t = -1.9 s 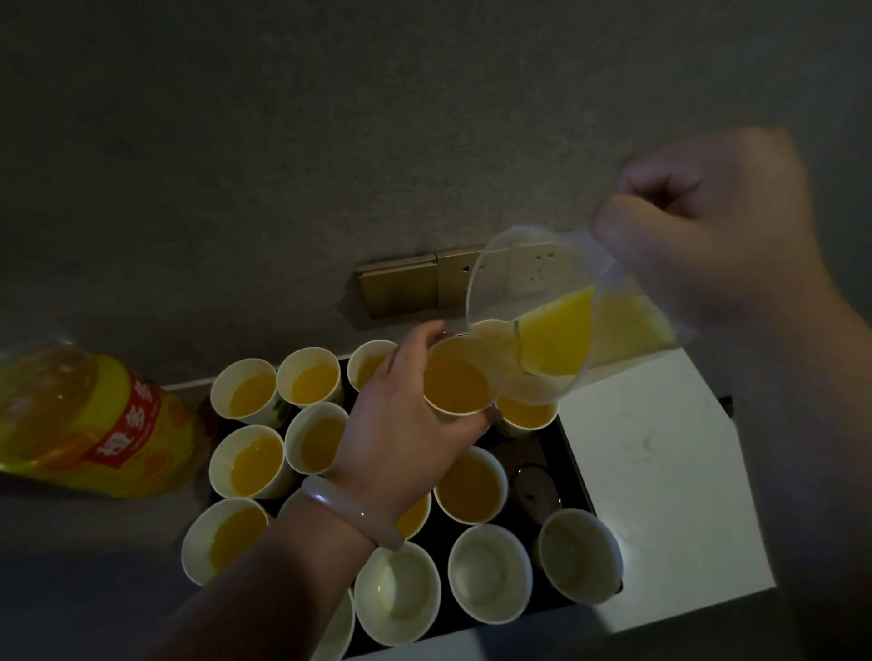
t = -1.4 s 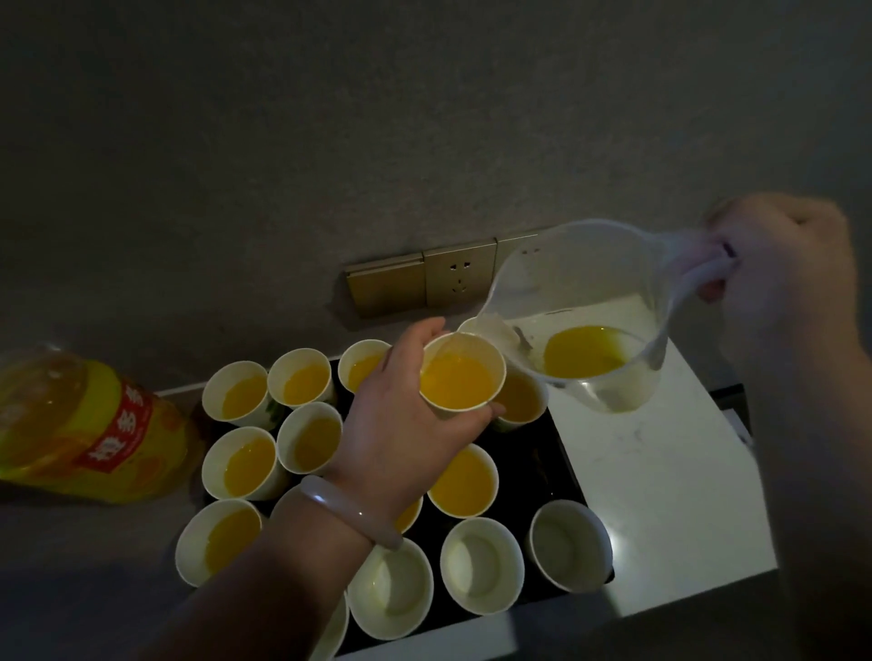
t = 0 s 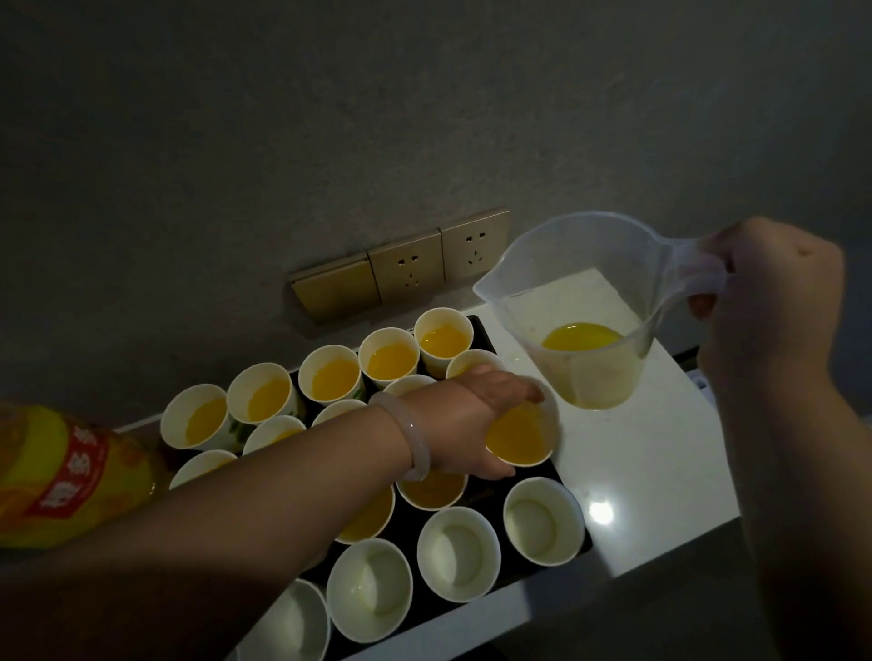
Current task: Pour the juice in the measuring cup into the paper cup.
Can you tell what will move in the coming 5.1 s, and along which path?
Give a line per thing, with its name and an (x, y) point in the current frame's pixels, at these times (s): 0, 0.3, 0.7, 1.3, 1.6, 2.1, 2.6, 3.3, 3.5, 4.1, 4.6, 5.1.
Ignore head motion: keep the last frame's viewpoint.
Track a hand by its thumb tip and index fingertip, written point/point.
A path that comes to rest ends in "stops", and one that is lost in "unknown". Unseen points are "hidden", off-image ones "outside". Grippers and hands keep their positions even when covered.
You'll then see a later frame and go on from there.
clear plastic measuring cup: (579, 308) (573, 310) (572, 307) (590, 306) (591, 317) (584, 310) (550, 301) (499, 305) (489, 299) (460, 294) (446, 288) (441, 289)
white paper cup: (520, 423) (516, 428) (506, 442) (499, 437) stops
white paper cup: (544, 521) (544, 521) (544, 521) (544, 521) (554, 527) (561, 476) (422, 373) (415, 377) (415, 369) (420, 355) stops
left hand: (516, 465)/(543, 383) (505, 461)/(547, 394) (493, 467)/(539, 406) (543, 585)/(565, 470) (532, 573)/(558, 482) (578, 527)/(574, 414) (453, 410)/(418, 322) (448, 412)/(405, 328) (447, 403)/(400, 318) (445, 387)/(410, 316) stops
right hand: (700, 228)/(702, 242) (689, 255)/(679, 268) (685, 260)/(693, 274) (718, 235)/(724, 251) (718, 249)/(721, 264) (714, 242)/(717, 257) (671, 241)/(678, 271) (542, 201)/(594, 220) (519, 196)/(579, 210) (470, 185)/(518, 208) (443, 184)/(505, 194) (443, 188)/(502, 208)

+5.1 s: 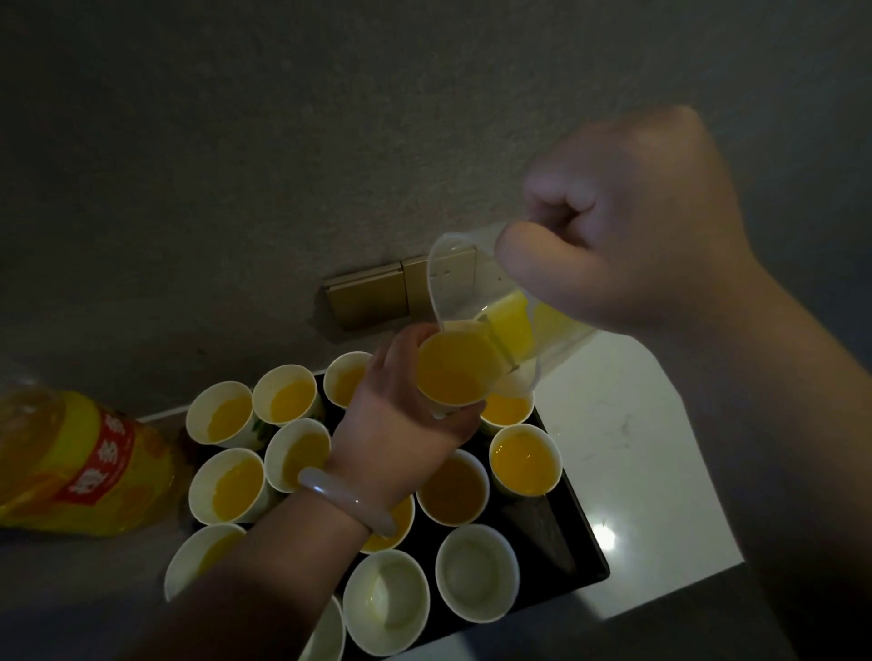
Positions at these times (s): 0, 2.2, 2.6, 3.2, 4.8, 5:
clear plastic measuring cup: (501, 313) (626, 299) (616, 322) (610, 324) hidden (525, 234)
white paper cup: (454, 369) (575, 469) (594, 521) (585, 540) (547, 532) (547, 532)
left hand: (482, 405)/(448, 332) (618, 528)/(581, 399) (609, 570)/(611, 451) (585, 581)/(603, 483) (468, 464)/(475, 426) (389, 451)/(397, 415)
right hand: (513, 216)/(571, 240) (775, 257)/(778, 266) (720, 314)/(735, 305) (731, 315)/(713, 317) unknown

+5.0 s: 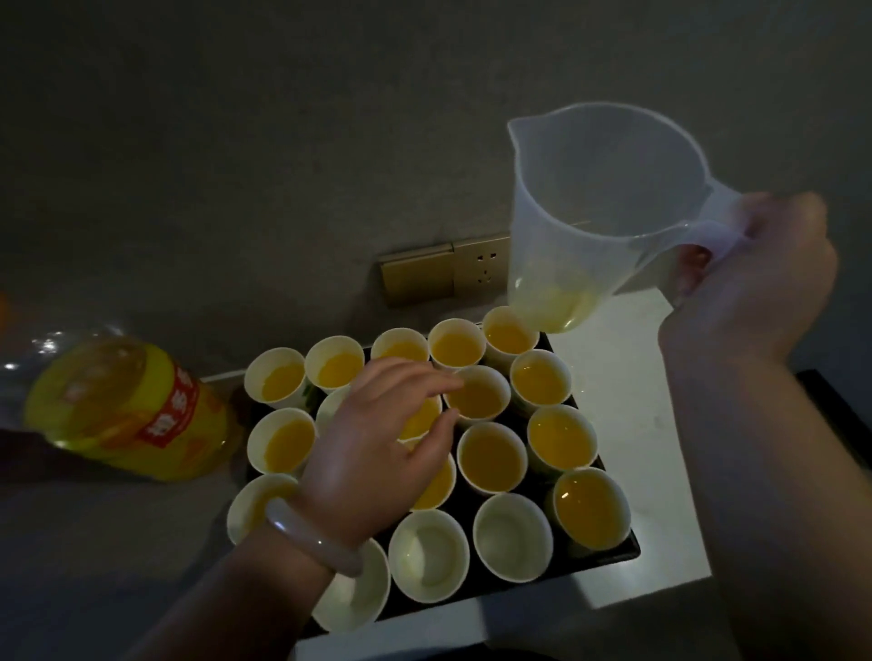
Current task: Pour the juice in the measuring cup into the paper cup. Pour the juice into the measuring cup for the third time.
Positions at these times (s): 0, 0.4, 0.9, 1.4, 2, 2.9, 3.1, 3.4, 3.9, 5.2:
clear plastic measuring cup: (597, 211) (413, 271) (117, 367) outside outside outside outside outside outside hidden
large orange juice bottle: (116, 405) (116, 405) (116, 405) (116, 405) (116, 405) (116, 405) (116, 405) (116, 405) (113, 386) hidden
left hand: (454, 406)/(459, 376) (280, 428)/(292, 399) (54, 495)/(62, 464) outside outside outside outside outside outside unknown

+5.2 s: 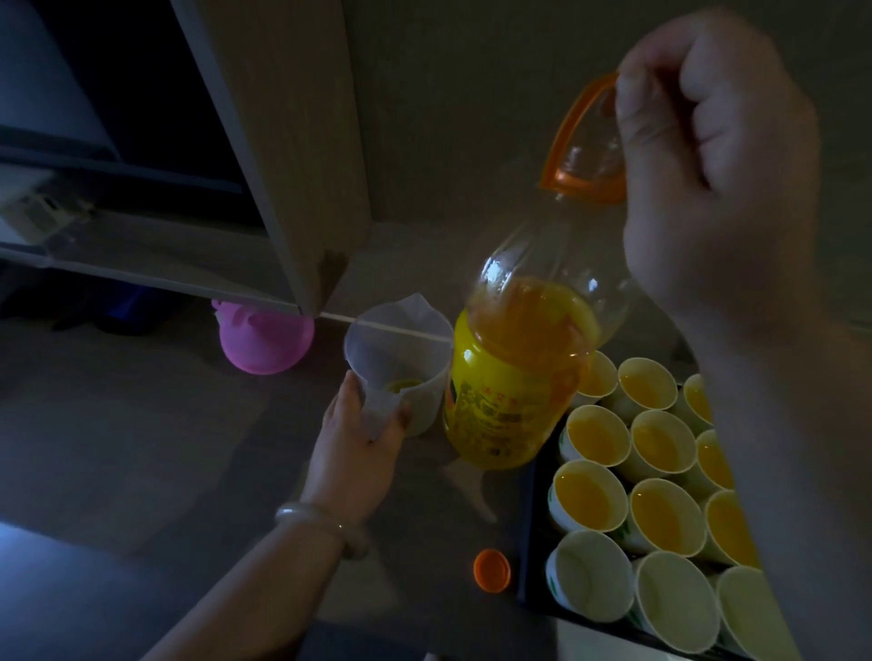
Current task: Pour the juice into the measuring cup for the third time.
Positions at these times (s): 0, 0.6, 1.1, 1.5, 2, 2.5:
large orange juice bottle: hidden (498, 414) (473, 437) (471, 443) (473, 440) (474, 437)

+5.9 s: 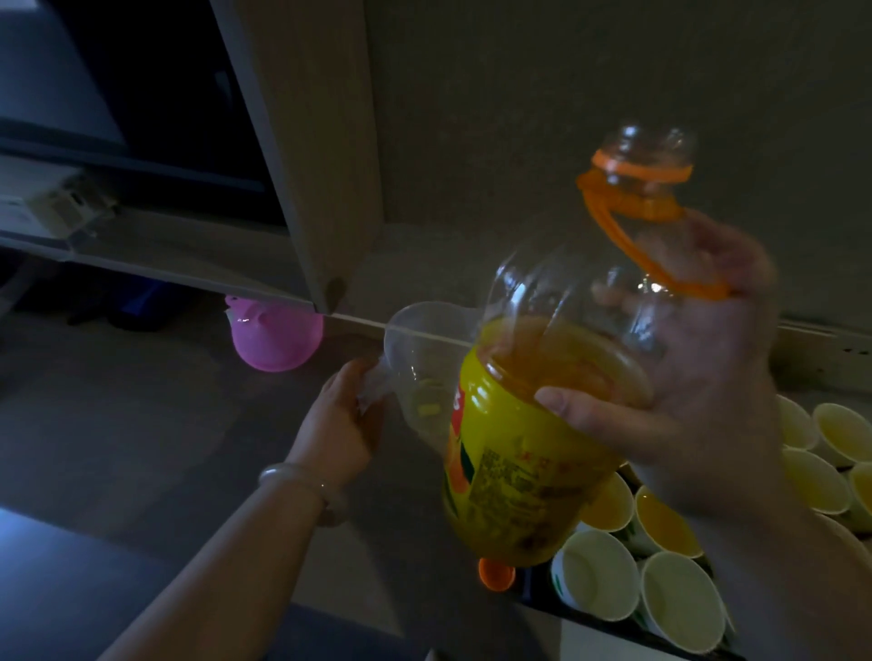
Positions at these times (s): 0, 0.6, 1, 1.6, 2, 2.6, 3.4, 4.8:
clear plastic measuring cup: (429, 365) (405, 344) stops
large orange juice bottle: (561, 382) (482, 473) (487, 498) (516, 525) (530, 534) (553, 539) (563, 529) (567, 506)
left hand: (390, 401)/(386, 354) (480, 420)/(430, 315) (496, 426)/(443, 312) (477, 421)/(455, 331) (477, 423)/(461, 337) (485, 417)/(463, 340) (480, 401)/(453, 326) (477, 386)/(448, 317)
right hand: (546, 402)/(649, 240) (448, 438)/(481, 310) (444, 440)/(470, 324) (464, 442)/(469, 344) (463, 453)/(469, 355) (479, 457)/(470, 360) (478, 441)/(470, 349) (480, 425)/(464, 354)

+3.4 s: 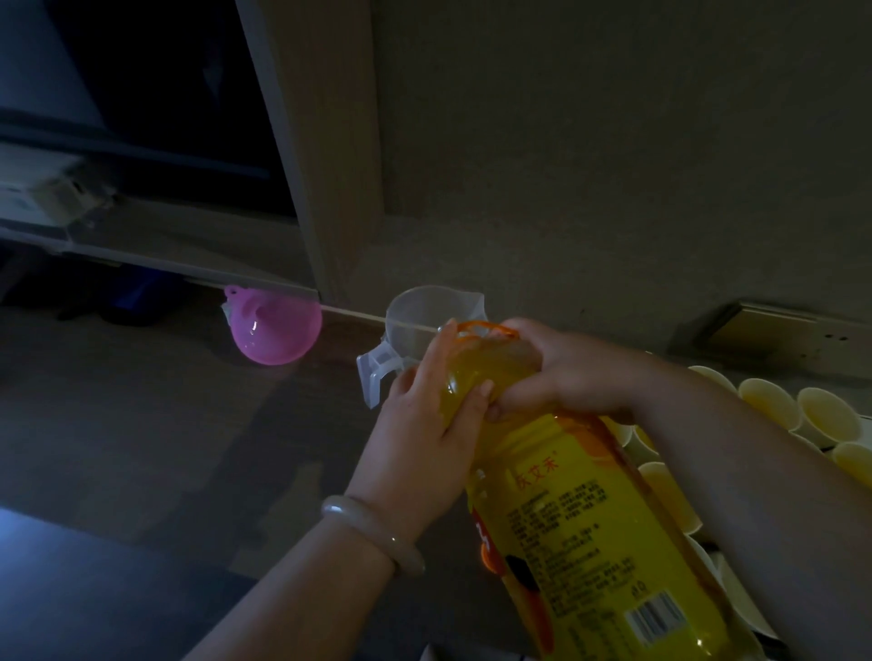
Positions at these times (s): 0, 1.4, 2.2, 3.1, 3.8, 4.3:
large orange juice bottle: (570, 502) (573, 479) (577, 476) (577, 473) (585, 474) (586, 472)
left hand: (487, 381)/(460, 310) (484, 367)/(454, 302) (486, 361)/(455, 297) (484, 358)/(455, 296) (487, 353)/(458, 293) (481, 363)/(474, 321)
right hand: (487, 418)/(473, 335) (488, 404)/(468, 340) (490, 397)/(468, 335) (488, 393)/(468, 332) (495, 394)/(473, 331) (494, 389)/(475, 324)

